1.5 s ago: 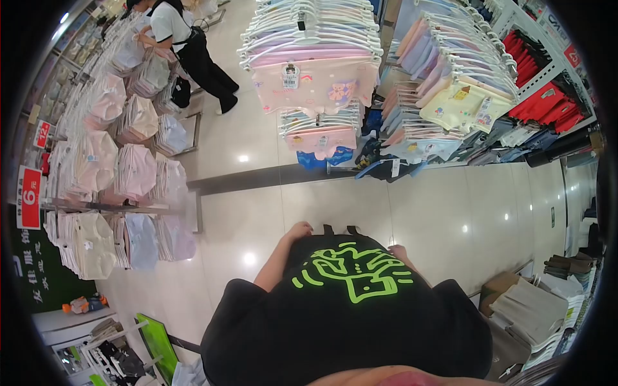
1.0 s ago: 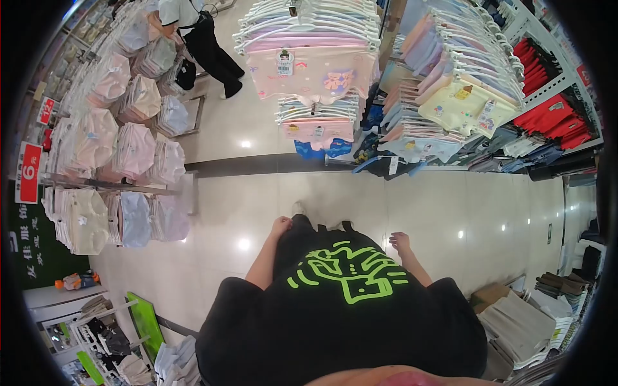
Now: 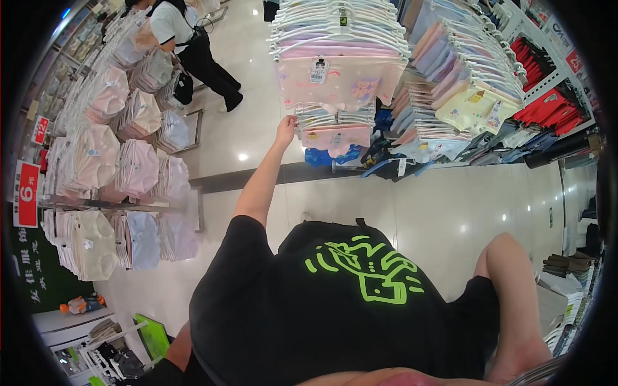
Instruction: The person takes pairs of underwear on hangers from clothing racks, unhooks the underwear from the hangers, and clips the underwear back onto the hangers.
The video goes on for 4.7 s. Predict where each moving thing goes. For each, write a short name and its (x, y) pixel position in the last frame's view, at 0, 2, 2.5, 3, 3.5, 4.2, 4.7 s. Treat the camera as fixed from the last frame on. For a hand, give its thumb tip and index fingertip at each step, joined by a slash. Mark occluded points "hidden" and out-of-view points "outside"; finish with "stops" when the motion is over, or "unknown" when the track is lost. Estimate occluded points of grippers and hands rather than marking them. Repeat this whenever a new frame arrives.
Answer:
mint green underwear with cartoon print: hidden hidden hidden (259, 161) (320, 183) (324, 189) (331, 180)
white plastic clip hanger: hidden hidden hidden (259, 136) (319, 163) (321, 129) (337, 117)

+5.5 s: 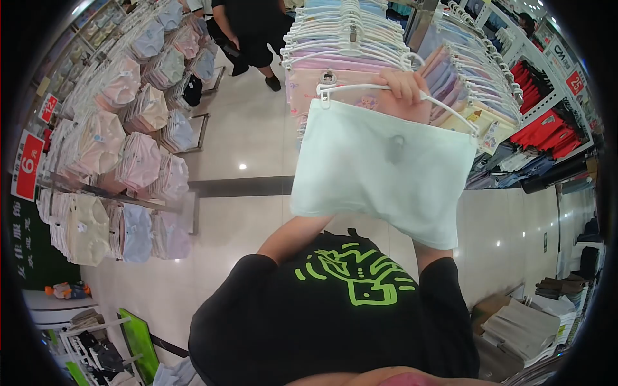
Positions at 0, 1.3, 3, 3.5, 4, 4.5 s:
mint green underwear with cartoon print: (381, 169) (349, 176) (389, 197) (383, 199) (384, 207) (360, 206)
white plastic clip hanger: (402, 91) (378, 114) (363, 176) (359, 185) (342, 170) (339, 137)
left hand: (359, 175)/(365, 161) (323, 161)/(344, 159) (390, 193)/(393, 183) (391, 210)/(394, 202) (389, 200)/(387, 190) (370, 189)/(365, 186)
right hand: (415, 75)/(421, 101) (376, 95)/(386, 111) (299, 191)/(301, 179) (296, 195)/(299, 187) (307, 195)/(302, 173) (393, 176)/(390, 165)

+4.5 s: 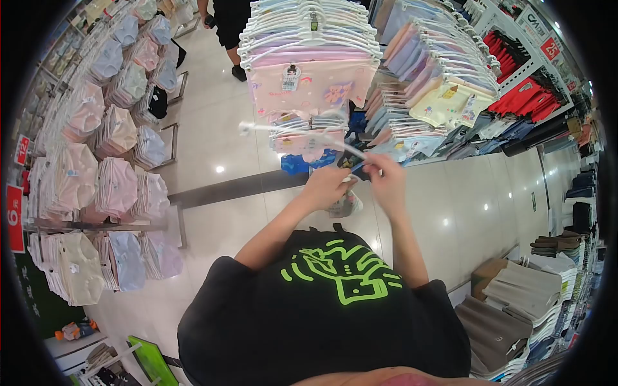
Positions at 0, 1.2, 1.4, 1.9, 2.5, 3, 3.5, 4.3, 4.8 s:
mint green underwear with cartoon print: (344, 201) (311, 207) (318, 199) (321, 161) (330, 167) (348, 189) (311, 170) (336, 181) (338, 181)
left hand: (351, 183)/(345, 180) (314, 192)/(312, 193) (318, 182)/(318, 182) (266, 140)/(272, 142) (244, 152)/(251, 156) (326, 192)/(329, 183) (341, 181)/(341, 180) (329, 169)/(329, 172) (326, 160)/(331, 165)
right hand: (374, 166)/(369, 156) (344, 144)/(350, 129) (323, 177)/(318, 164) (379, 146)/(371, 146) (411, 142)/(404, 146) (349, 174)/(345, 170) (336, 168)/(342, 166) (355, 164)/(358, 173) (365, 164)/(369, 172)

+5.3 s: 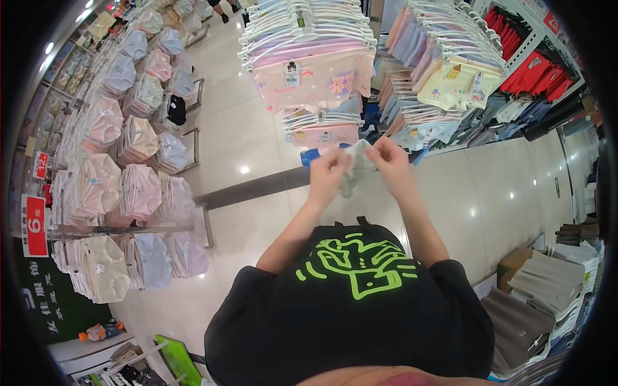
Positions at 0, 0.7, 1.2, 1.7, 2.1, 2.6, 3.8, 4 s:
mint green underwear with cartoon print: (356, 166) (333, 162) (321, 156) (329, 166) (384, 174) (371, 194) (324, 195) (321, 191)
left hand: (343, 156)/(345, 161) (327, 156)/(330, 152) (313, 150)/(317, 145) (322, 163)/(319, 152) (349, 193)/(332, 181) (359, 173)/(359, 168) (316, 176)/(322, 170) (293, 171)/(295, 162)
right hand: (368, 151)/(374, 159) (356, 171)/(359, 155) (340, 185)/(345, 165) (374, 164)/(377, 156) (395, 157)/(402, 147) (386, 175)/(387, 168) (328, 207)/(337, 182) (341, 203)/(345, 190)

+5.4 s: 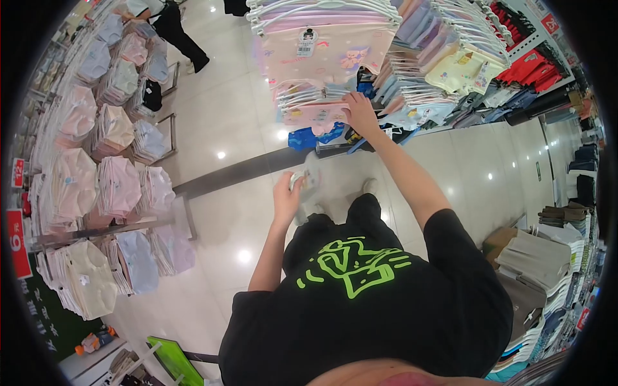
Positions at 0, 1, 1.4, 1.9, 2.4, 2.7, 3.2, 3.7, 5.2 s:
mint green underwear with cartoon print: (305, 186) (299, 195) (322, 179) (359, 191) (360, 186) (359, 186) (357, 192) (365, 192) (315, 182)
white plastic clip hanger: hidden (333, 133) (354, 176) (377, 177) (388, 185) (372, 165) (366, 167) (373, 167) (316, 153)
left hand: (302, 180)/(297, 179) (281, 177)/(284, 173) (315, 166)/(313, 161) (359, 181)/(360, 174) (357, 174)/(361, 163) (347, 166)/(353, 161) (348, 165)/(351, 162) (362, 168)/(364, 160) (253, 167)/(257, 163)
right hand: (345, 111)/(345, 102) (345, 134)/(347, 130) (359, 186)/(364, 182) (368, 187)/(374, 166) (385, 169)/(386, 164) (373, 164)/(374, 160) (369, 167)/(368, 164) (373, 168)/(376, 164) (374, 154)/(370, 156)

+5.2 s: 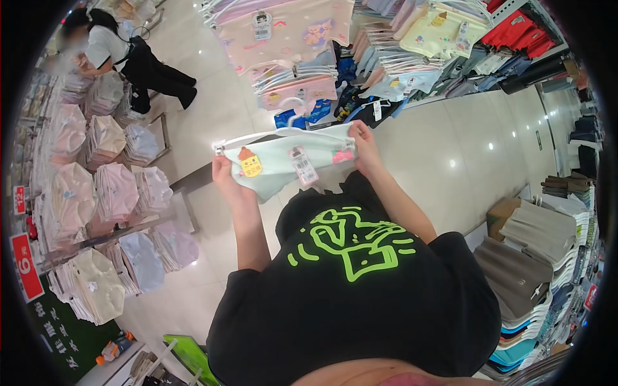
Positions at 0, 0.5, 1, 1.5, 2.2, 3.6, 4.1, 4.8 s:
mint green underwear with cartoon print: (288, 161) (300, 152) (327, 153) (320, 154) (329, 144) (318, 165) (322, 167) (294, 167)
white plastic clip hanger: (286, 132) (289, 118) (317, 114) (323, 113) (335, 108) (326, 140) (318, 142) (331, 135)
left hand: (224, 154)/(226, 149) (234, 150)/(237, 140) (269, 160)/(271, 159) (261, 155)/(263, 153) (263, 141)/(266, 140) (314, 146)/(313, 140) (313, 145)/(310, 139) (249, 142)/(253, 135)
right hand: (349, 127)/(345, 129) (369, 124)/(364, 127) (397, 106)/(392, 104) (387, 110)/(389, 104) (389, 116)/(389, 111) (324, 143)/(322, 136) (324, 147)/(315, 128) (319, 136)/(310, 140)

